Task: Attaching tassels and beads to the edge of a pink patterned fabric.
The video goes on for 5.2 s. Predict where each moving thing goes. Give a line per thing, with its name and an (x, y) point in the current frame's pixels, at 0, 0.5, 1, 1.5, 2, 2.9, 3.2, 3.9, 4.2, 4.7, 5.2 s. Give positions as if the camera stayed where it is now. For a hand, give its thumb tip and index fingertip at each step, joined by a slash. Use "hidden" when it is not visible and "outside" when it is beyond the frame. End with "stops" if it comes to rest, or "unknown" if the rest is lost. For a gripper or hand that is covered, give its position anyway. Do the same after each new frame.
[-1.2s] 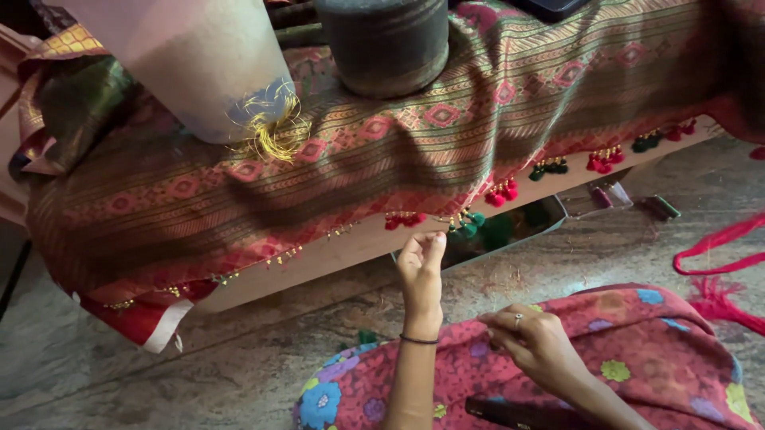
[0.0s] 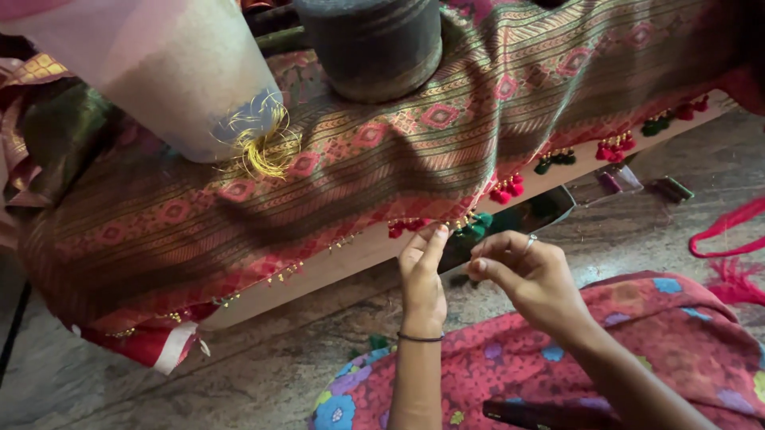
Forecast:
dark green thread tassel: (464, 277) (467, 281) (465, 258) hidden hidden (436, 252) (439, 251) (457, 242) (460, 248) hidden hidden
pink and green patterned saree: (373, 174) (377, 171) (377, 172) (375, 168) (376, 166) (376, 165) (378, 167) (329, 192) (328, 184) (338, 189) (345, 190)
left hand: (441, 230)/(445, 225) (446, 227)/(448, 217) (445, 239)/(448, 242) (452, 240)/(453, 244) (449, 242)/(450, 245) (449, 243)/(451, 246) (455, 242)/(456, 246) (464, 244)/(449, 227) (477, 236)/(480, 225) (480, 222)/(486, 202) (478, 221)/(484, 212)
right hand: (482, 264)/(477, 256) (480, 259)/(477, 250) (469, 250)/(464, 242) (466, 235)/(460, 229) (464, 236)/(460, 231) (461, 236)/(457, 231) (463, 239)/(460, 234) (486, 216)/(485, 218) (507, 218)/(509, 228) (476, 194)/(458, 184) (473, 184)/(461, 178)

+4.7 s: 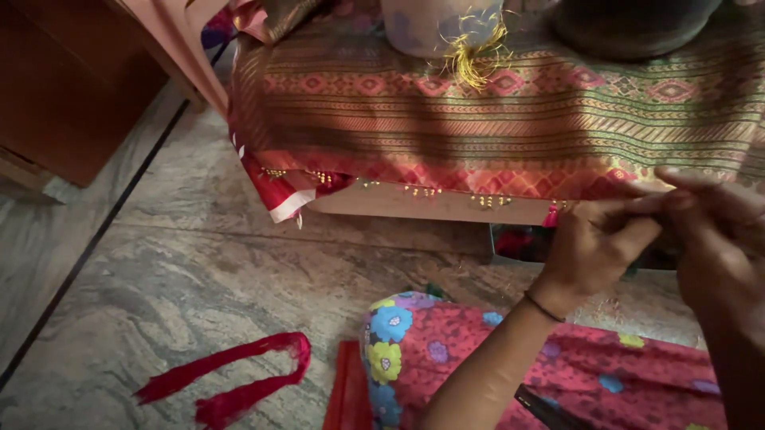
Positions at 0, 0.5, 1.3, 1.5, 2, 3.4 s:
dark green thread tassel: hidden hidden (650, 209) (645, 205) (651, 210) (618, 231)
pink and green patterned saree: (514, 131) (523, 135) (516, 136) (516, 134) (519, 138) (568, 118)
left hand: (651, 224)/(667, 208) (654, 222)/(660, 217) (644, 213)/(666, 201) (635, 216)/(650, 225) (633, 233)/(659, 238) (600, 225)/(603, 221)
right hand: (682, 190)/(662, 173) (689, 177)/(674, 166) (686, 186)/(681, 177) (688, 168)/(687, 164) (707, 158)/(701, 147) (610, 244)/(594, 240)

